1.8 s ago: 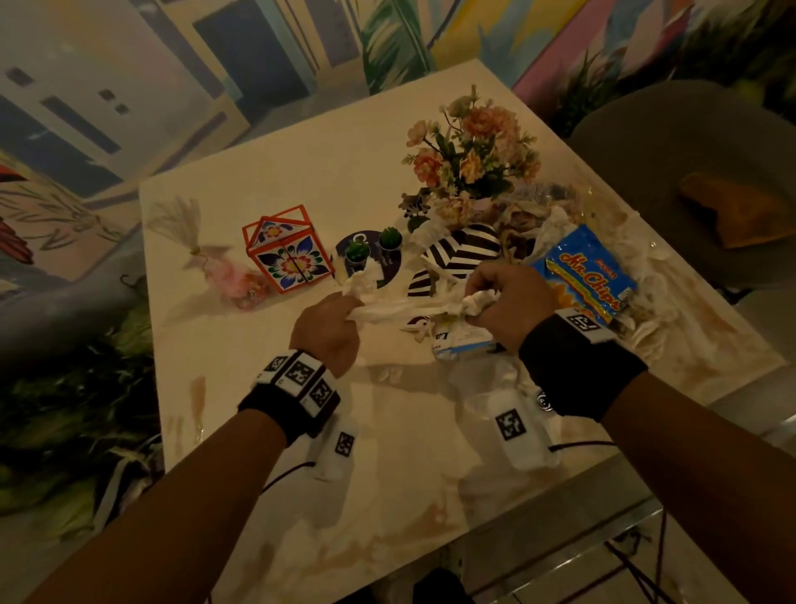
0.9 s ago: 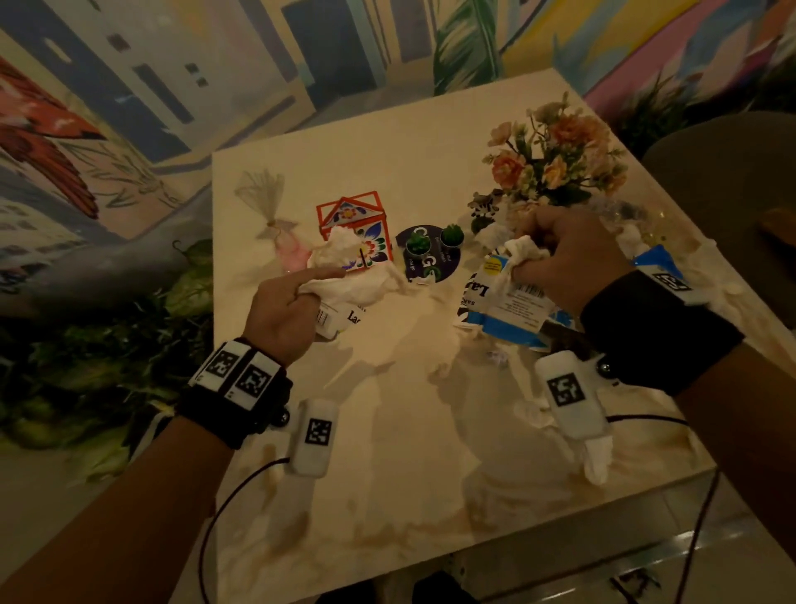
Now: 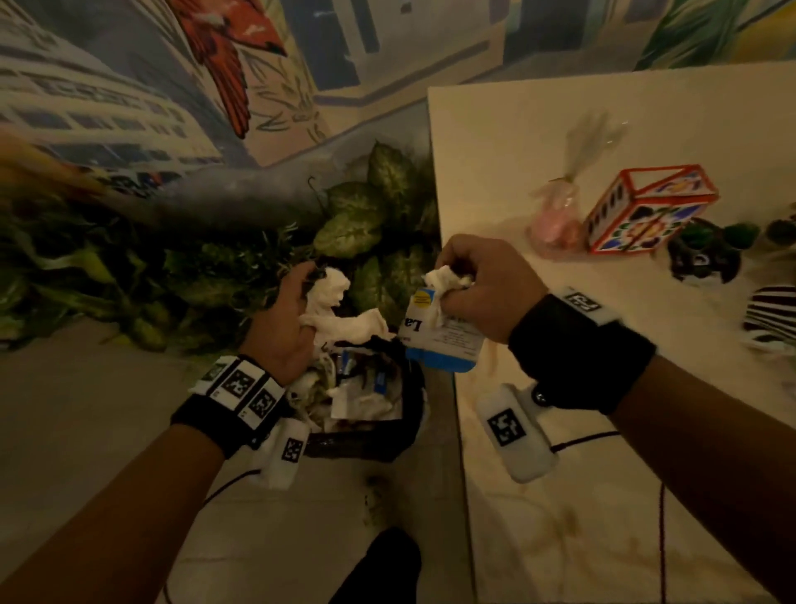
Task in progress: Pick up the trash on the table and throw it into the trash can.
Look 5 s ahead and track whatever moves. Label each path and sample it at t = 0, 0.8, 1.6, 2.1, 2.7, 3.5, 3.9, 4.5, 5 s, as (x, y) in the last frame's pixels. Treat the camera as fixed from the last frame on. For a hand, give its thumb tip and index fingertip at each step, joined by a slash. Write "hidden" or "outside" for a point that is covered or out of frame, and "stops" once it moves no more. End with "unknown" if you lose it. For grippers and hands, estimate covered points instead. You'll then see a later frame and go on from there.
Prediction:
crumpled white tissue: (336, 316) (319, 372) (314, 384) (321, 376) (321, 376) hidden hidden hidden hidden
blue and white wrapper with tissue: (442, 328) (359, 378) (360, 400) stops
striped paper scrap with tissue: outside outside outside outside outside outside outside outside (787, 296)
left hand: (307, 321)/(315, 267) (307, 372)/(295, 363) (344, 395)/(321, 375) (329, 404)/(306, 369) (314, 318)/(318, 311) (709, 300)/(716, 290) (731, 313)/(713, 266) outside/(765, 285) (754, 321)/(750, 303)
right hand: (440, 294)/(442, 281) (356, 350)/(360, 355) (362, 375)/(367, 371) (360, 375)/(366, 355) (372, 357)/(370, 342) outside outside outside outside

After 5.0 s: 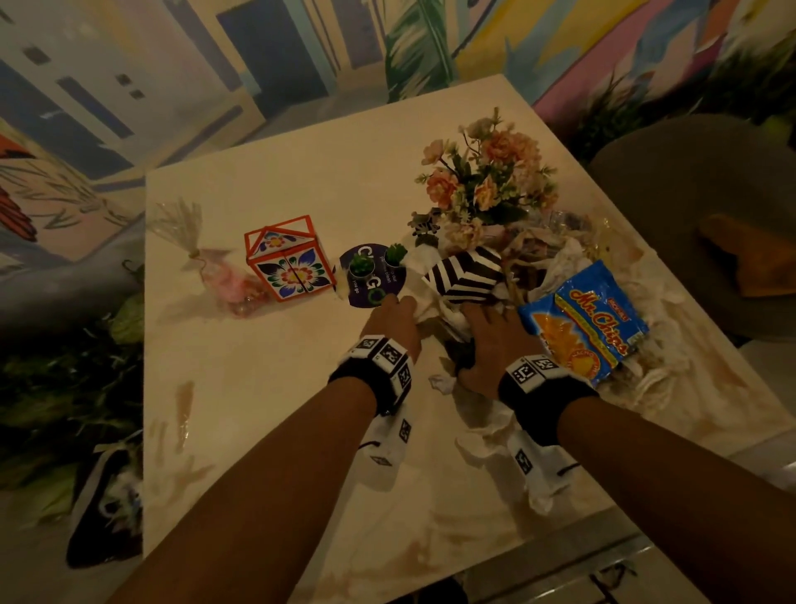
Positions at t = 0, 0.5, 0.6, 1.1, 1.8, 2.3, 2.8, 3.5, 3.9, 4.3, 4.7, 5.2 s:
striped paper scrap with tissue: (420, 303) (403, 308) (394, 306) (377, 285) (78, 373) (27, 436) (63, 471) (132, 462) (142, 468) (133, 465) (133, 465) hidden
white labeled wrapper with dark scrap: (461, 352) (473, 327) (479, 312) (494, 273) (290, 299) outside (52, 448) (160, 458) (177, 451) (153, 452) hidden hidden
left hand: (406, 330)/(409, 313) (385, 328)/(386, 324) (381, 318)/(377, 322) (371, 309)/(373, 290) (86, 394)/(81, 378) (12, 458)/(16, 444) (48, 493)/(54, 483) (140, 481)/(126, 465) (149, 496)/(150, 470) (78, 497)/(76, 471) (15, 448)/(25, 434) (161, 371)/(166, 356)
right hand: (453, 361)/(465, 302) (480, 338)/(468, 284) (484, 329)/(472, 272) (502, 284)/(486, 238) (336, 294)/(319, 256) (52, 400)/(44, 372) (89, 453)/(101, 432) (167, 467)/(187, 438) (170, 465)/(203, 431) (137, 467)/(179, 425) (13, 471)/(41, 446) (302, 416)/(306, 397)

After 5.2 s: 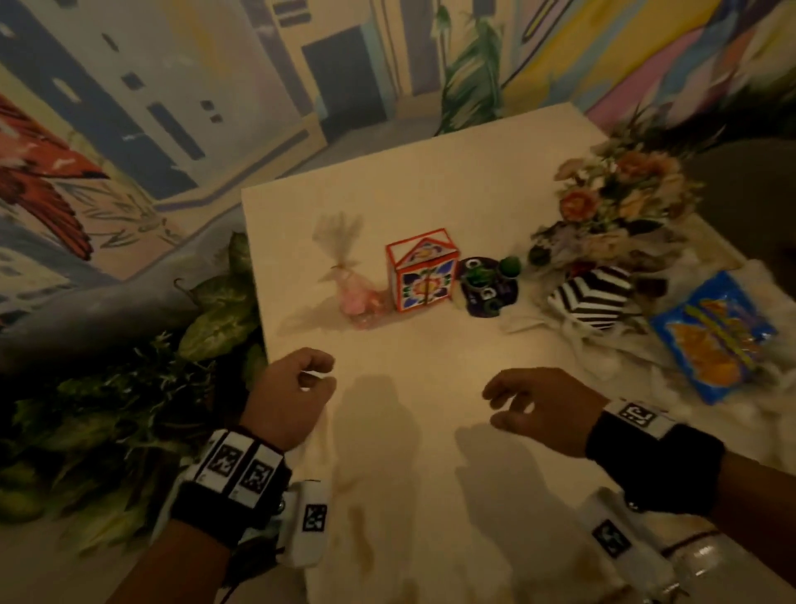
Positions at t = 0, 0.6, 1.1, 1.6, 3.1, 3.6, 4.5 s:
small white tissue wad: (663, 449) (663, 449) (663, 449) (700, 491) (520, 401) (449, 406) (299, 416)
blue chips bag: (714, 336) (714, 336) (714, 336) (689, 337) (716, 290) (678, 309) (514, 336)
left hand: (330, 378)/(334, 364) (523, 393)/(513, 359) (623, 443)/(549, 371) (736, 464)/(650, 377) (528, 392)/(512, 367) (542, 414)/(525, 398) (309, 410)/(299, 414)
right hand: (489, 420)/(482, 402) (701, 397)/(693, 364) (759, 394)/(767, 322) (680, 385)/(687, 291) (744, 302)/(717, 254) (704, 309)/(670, 264) (519, 333)/(491, 296)

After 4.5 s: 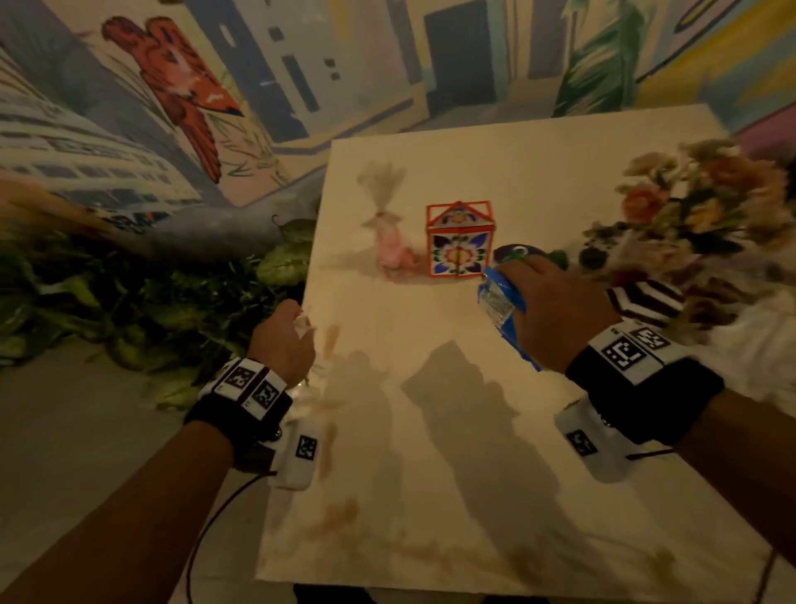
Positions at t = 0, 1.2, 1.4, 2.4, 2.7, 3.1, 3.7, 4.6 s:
small white tissue wad: (302, 328) (224, 379) (238, 387) (209, 387) hidden hidden hidden hidden
blue chips bag: (505, 311) (240, 384) (251, 396) stops
left hand: (310, 324)/(301, 325) (219, 383)/(221, 376) (234, 393)/(234, 385) (197, 383)/(202, 376) (203, 336)/(205, 331) (322, 315)/(323, 310) (530, 344)/(520, 316) (635, 319)/(616, 278)
right hand: (505, 305)/(491, 264) (253, 370)/(261, 365) (268, 382)/(278, 370) (205, 390)/(212, 379) (216, 381)/(225, 370) (448, 389)/(447, 370) (705, 400)/(707, 370) (682, 390)/(689, 350)

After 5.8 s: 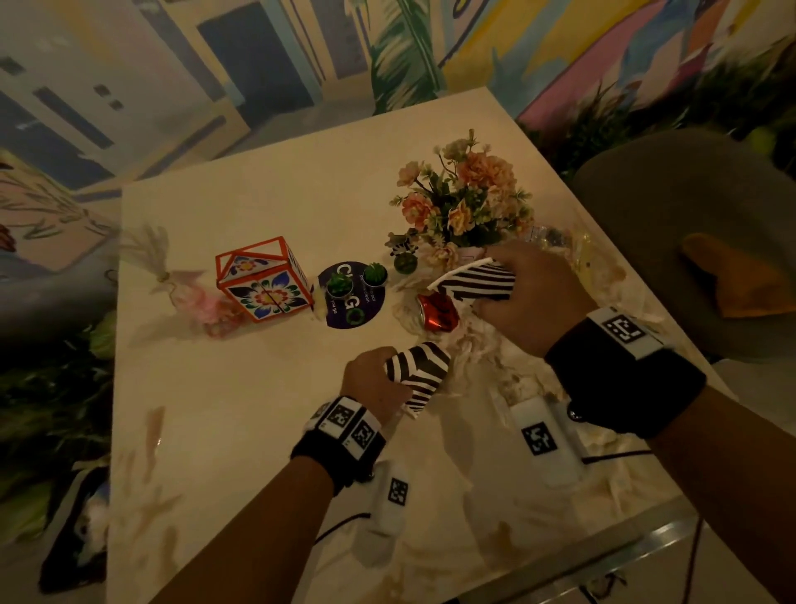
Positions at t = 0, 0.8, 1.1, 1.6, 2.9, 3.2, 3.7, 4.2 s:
black and white striped paper: (419, 371) (358, 336) (364, 326) (344, 329) (209, 326) (99, 345) outside outside
striped paper with tissue shreds: (475, 281) (476, 278) (484, 269) (464, 265) (390, 243) (261, 255) outside outside
left hand: (406, 383)/(390, 348) (354, 363)/(346, 324) (360, 358)/(351, 312) (344, 360)/(334, 316) (213, 363)/(189, 317) (103, 385)/(82, 337) outside outside
right hand: (472, 297)/(470, 256) (478, 306)/(473, 256) (474, 302)/(488, 246) (461, 292)/(468, 233) (412, 265)/(396, 241) (291, 278)/(282, 256) outside (3, 466)/outside

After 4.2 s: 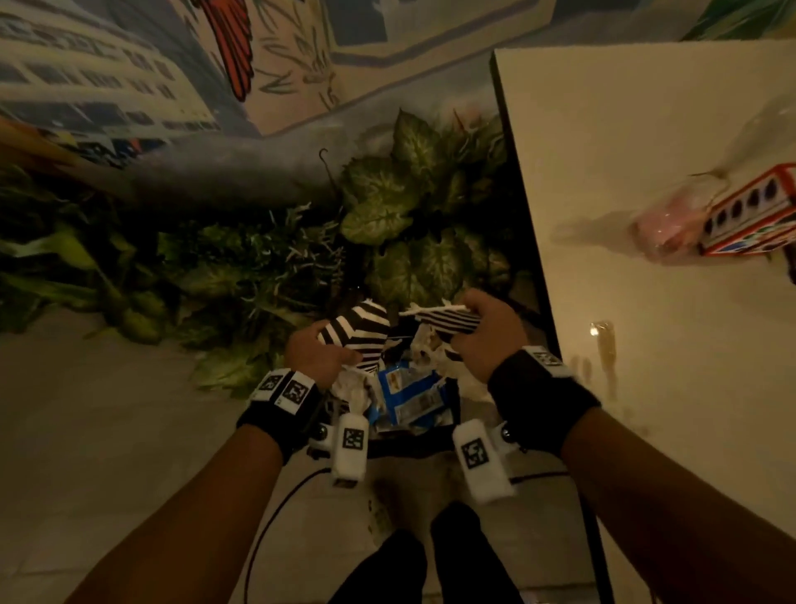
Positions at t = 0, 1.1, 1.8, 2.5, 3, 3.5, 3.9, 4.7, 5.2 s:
black and white striped paper: (357, 333) (365, 379) (379, 372) (379, 372) (379, 372) hidden hidden hidden hidden
striped paper with tissue shreds: (443, 320) (397, 376) (405, 365) hidden hidden hidden hidden hidden hidden
left hand: (361, 357)/(340, 331) (368, 395)/(350, 393) (354, 379)/(339, 374) (625, 306)/(626, 302) outside outside outside outside outside
right hand: (452, 336)/(454, 326) (405, 378)/(414, 356) (410, 368)/(421, 338) outside outside outside outside outside outside

